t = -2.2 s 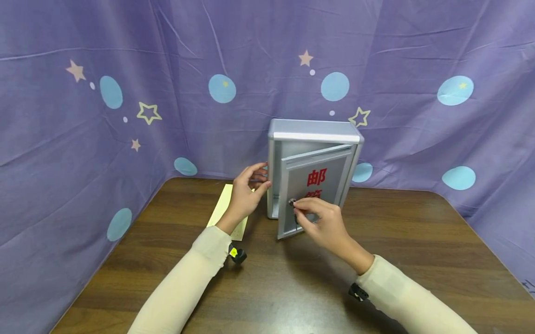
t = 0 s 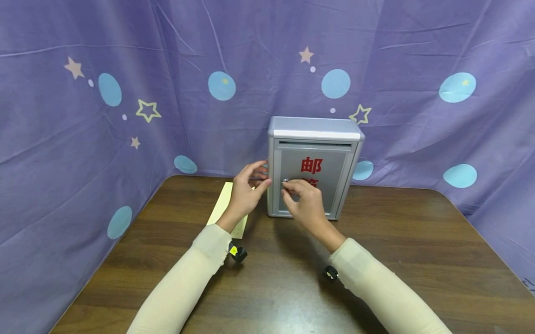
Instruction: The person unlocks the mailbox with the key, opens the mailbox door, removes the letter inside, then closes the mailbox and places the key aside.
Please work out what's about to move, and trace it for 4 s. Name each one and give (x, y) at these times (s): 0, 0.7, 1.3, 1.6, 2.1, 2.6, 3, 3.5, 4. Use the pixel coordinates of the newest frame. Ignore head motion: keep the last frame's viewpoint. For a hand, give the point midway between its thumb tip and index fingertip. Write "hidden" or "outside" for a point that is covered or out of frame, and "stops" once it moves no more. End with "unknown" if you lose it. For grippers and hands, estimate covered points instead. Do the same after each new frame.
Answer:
bunch of black-headed keys: (285, 186) (284, 184) (285, 184) (284, 184) (283, 185) (283, 186) (282, 190) (290, 203) (293, 228)
right hand: (278, 188) (276, 188) (275, 190) (275, 190) (275, 191) (275, 192) (276, 195) (282, 202) (282, 218)

